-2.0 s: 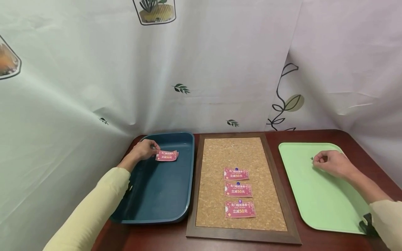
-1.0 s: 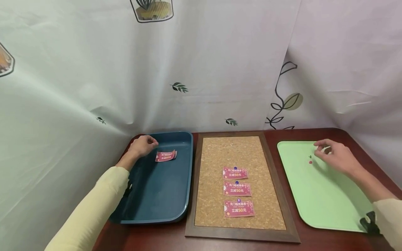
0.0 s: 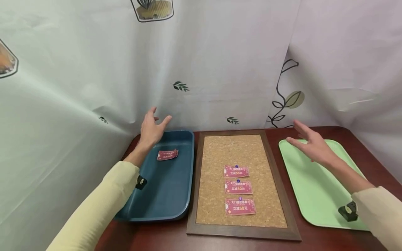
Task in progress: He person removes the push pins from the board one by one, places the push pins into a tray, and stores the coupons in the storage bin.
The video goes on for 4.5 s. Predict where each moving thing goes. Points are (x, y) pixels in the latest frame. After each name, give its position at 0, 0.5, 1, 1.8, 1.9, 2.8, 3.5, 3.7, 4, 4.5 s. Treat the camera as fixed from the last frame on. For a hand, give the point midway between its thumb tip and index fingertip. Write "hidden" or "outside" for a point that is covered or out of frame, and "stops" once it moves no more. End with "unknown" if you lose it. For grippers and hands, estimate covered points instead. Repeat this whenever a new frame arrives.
left hand: (158, 111) (183, 117) (205, 131) (225, 157) (225, 159) (226, 170) stops
right hand: (290, 129) (261, 139) (243, 154) (236, 167) stops

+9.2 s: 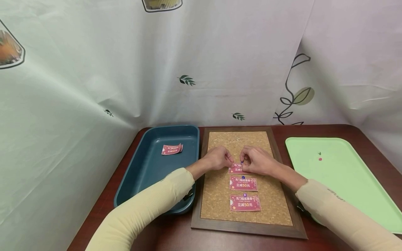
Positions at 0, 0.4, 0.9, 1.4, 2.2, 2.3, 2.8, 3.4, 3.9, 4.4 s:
pink coupon: (239, 169) (239, 169) (239, 169) (239, 169) (239, 169) (239, 168) (231, 157) (206, 140) (189, 141) (182, 143)
dark blue push pin: (242, 163) (243, 163) (242, 162) (242, 160) (244, 161) (245, 160) (257, 159) (276, 157) (291, 157) (305, 158)
left hand: (231, 167) (231, 166) (231, 166) (231, 166) (231, 165) (231, 164) (220, 151) (193, 138) (175, 138) (168, 141)
right hand: (242, 165) (241, 166) (241, 165) (242, 163) (243, 163) (244, 163) (257, 160) (276, 158) (294, 159) (307, 160)

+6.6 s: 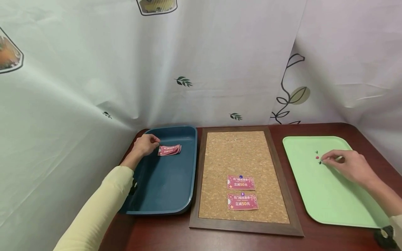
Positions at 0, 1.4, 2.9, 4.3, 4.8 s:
left hand: (153, 143) (182, 118) (227, 168) (232, 182) (231, 184)
right hand: (325, 162) (298, 138) (243, 174) (240, 179) (240, 179)

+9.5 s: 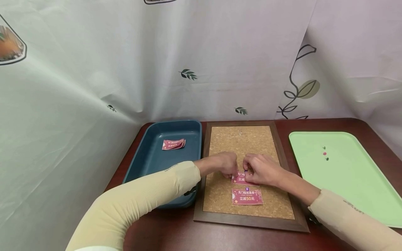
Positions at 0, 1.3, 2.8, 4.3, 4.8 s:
pink coupon: (242, 178) (244, 179) (191, 134) (173, 145) (173, 145)
blue push pin: (246, 171) (248, 168) (323, 156) (330, 167) (329, 168)
left hand: (233, 177) (234, 178) (178, 131) (158, 137) (159, 133)
right hand: (247, 174) (249, 171) (326, 159) (333, 167) (332, 167)

